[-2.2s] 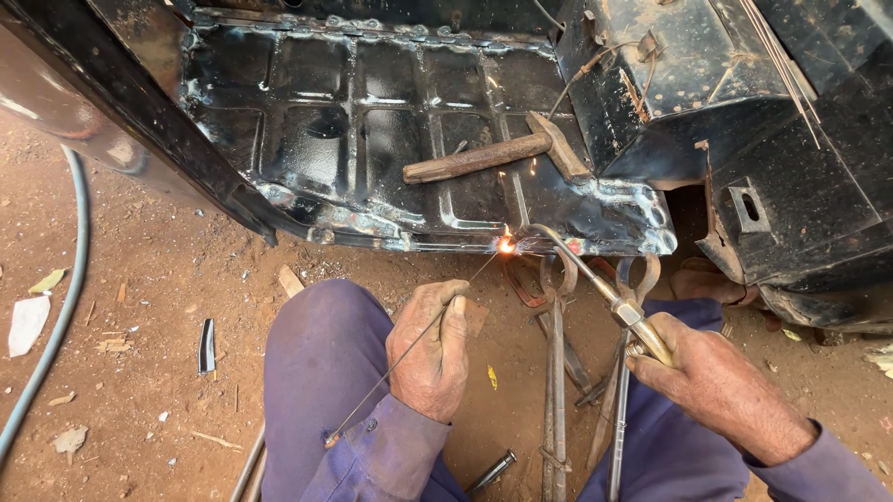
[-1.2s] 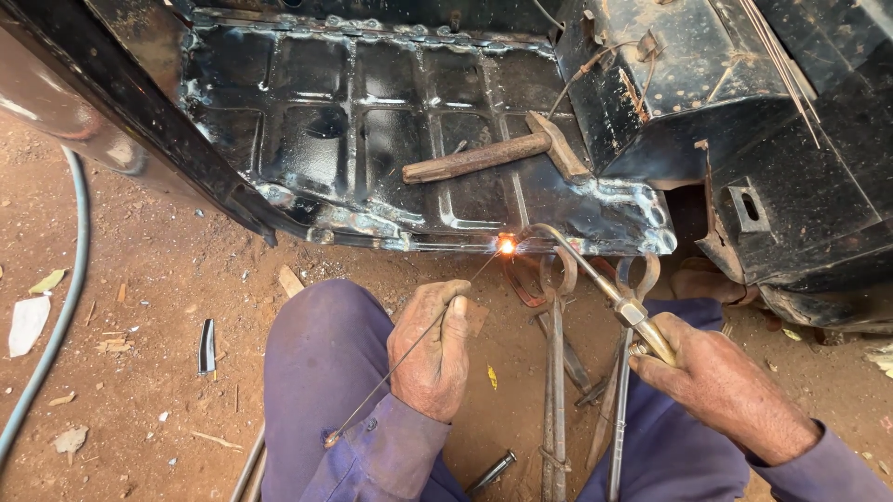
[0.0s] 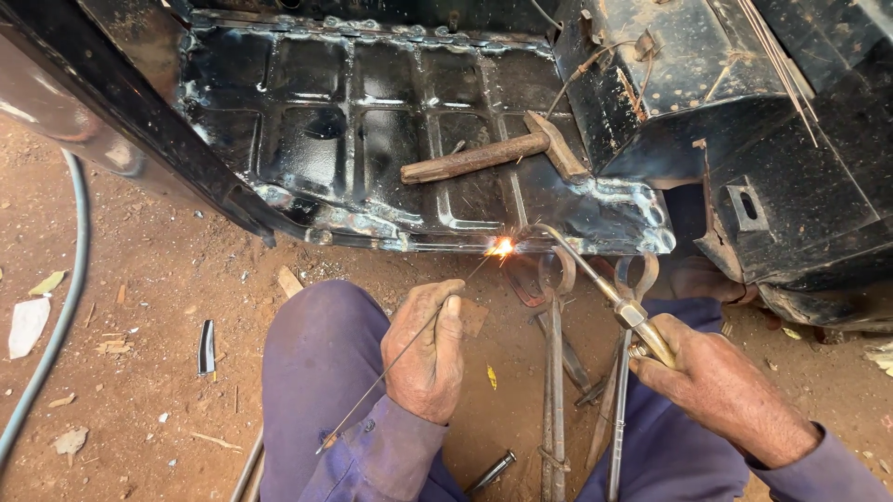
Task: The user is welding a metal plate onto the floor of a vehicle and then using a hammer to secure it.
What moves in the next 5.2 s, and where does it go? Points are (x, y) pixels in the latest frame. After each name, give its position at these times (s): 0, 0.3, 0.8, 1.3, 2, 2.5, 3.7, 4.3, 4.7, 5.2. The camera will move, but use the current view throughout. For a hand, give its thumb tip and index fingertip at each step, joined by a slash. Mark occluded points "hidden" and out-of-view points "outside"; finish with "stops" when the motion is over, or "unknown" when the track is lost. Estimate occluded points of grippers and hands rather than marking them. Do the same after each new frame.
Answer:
thin filler rod: (405, 350) (406, 350) (406, 356) (410, 351) (402, 348) (408, 343) (409, 339) (410, 338) (409, 336) (414, 328)

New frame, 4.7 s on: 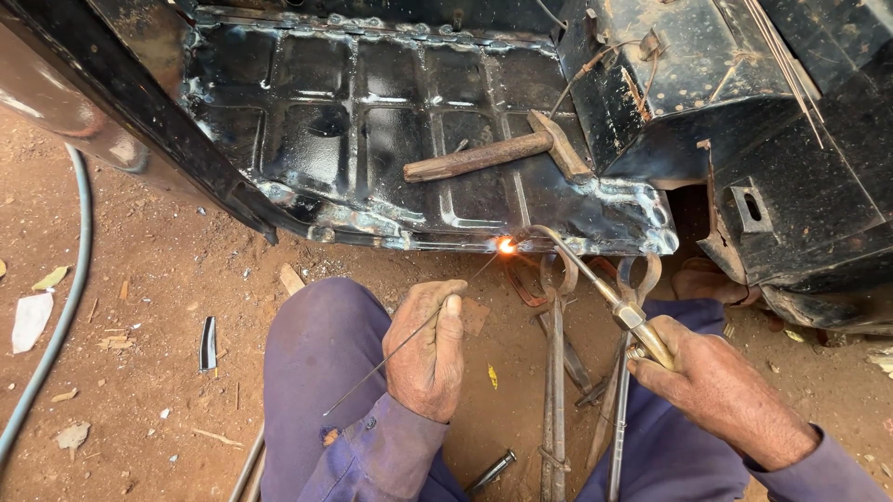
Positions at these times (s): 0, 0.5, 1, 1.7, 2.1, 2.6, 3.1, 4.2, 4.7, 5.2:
thin filler rod: (410, 336) (415, 327) (399, 207) (389, 203) (388, 204) (387, 205) (390, 207) stops
left hand: (452, 300)/(459, 285) (455, 298)/(463, 284) (438, 207)/(448, 199) (438, 210)/(446, 200) (437, 210)/(446, 201) (439, 213)/(447, 201) (442, 215)/(449, 205) (445, 214)/(450, 205) stops

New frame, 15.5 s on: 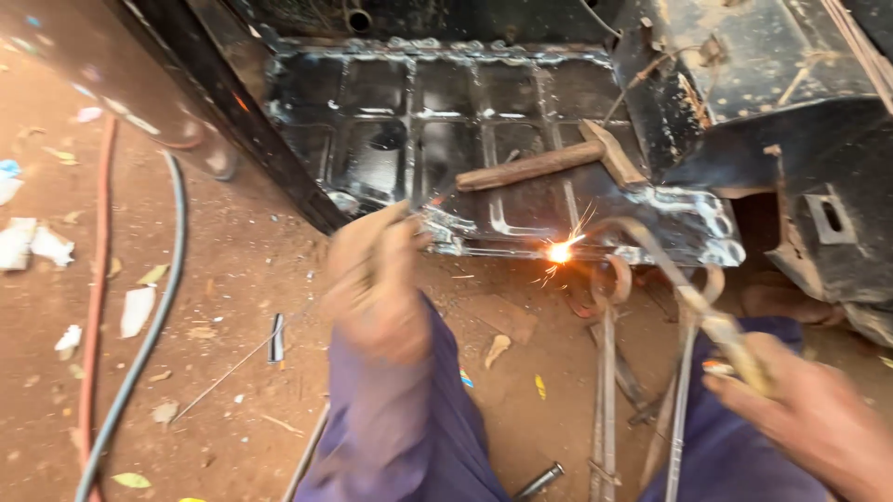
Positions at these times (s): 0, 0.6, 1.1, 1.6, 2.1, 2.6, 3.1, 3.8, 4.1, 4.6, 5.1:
thin filler rod: (296, 323) hidden hidden hidden hidden hidden hidden hidden hidden (290, 421) (290, 421)
cross-peen hammer with dark wooden handle: (541, 165) (541, 165) (541, 165) (541, 165) (541, 165) (541, 165) (683, 81) (569, 464) (542, 423) (576, 387) (532, 409)
round-faced hammer with pale wooden handle: (659, 443) (659, 443) (659, 443) (659, 443) (659, 443) (659, 443) (659, 443) (659, 443) (672, 446) (697, 452) (723, 457)
short flat metal bar: (622, 368) (622, 368) (622, 368) (622, 368) (622, 368) (756, 387) (700, 378) (656, 370) (656, 370) hidden hidden
left hand: (397, 229)/(395, 208) (221, 427)/(245, 421) (315, 284)/(321, 261) (574, 475)/(565, 470) (538, 401)/(527, 391) (581, 216)/(564, 210) (605, 98)/(597, 78) (515, 406)/(514, 404) (502, 389)/(501, 391) (592, 366)/(595, 371) (553, 356)/(548, 359)

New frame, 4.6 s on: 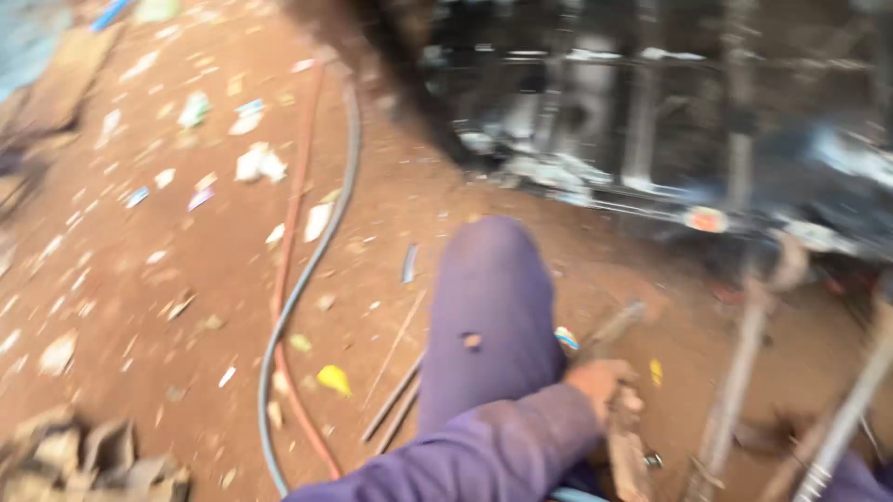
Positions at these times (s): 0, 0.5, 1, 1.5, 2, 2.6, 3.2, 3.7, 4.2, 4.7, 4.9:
cross-peen hammer with dark wooden handle: (618, 411) (565, 438) (546, 382) (509, 367) (512, 364) (495, 364) (478, 362) (479, 365) (483, 368) (461, 368) (463, 370)
round-faced hammer with pale wooden handle: outside outside (614, 369) (563, 330) (541, 338) (542, 312) (498, 313) (521, 303) (463, 347) (421, 336) (470, 307)
left hand: (634, 372)/(637, 377) (591, 358)/(585, 360) (593, 317)/(591, 320) (597, 318)/(598, 320) (596, 319)/(600, 322) (589, 313)/(586, 315) (585, 310)/(583, 314) (582, 307)/(580, 311) (577, 308)/(577, 312) (560, 300)/(561, 302) (557, 301)/(557, 303)
right hand: (612, 404)/(598, 398) outside/(748, 485) (658, 373)/(697, 313) (640, 350)/(676, 291) (633, 353)/(662, 290) (636, 350)/(644, 317) (611, 337)/(635, 274) (623, 328)/(685, 271) (574, 347)/(593, 290) (556, 336)/(567, 271) (567, 333)/(580, 273)

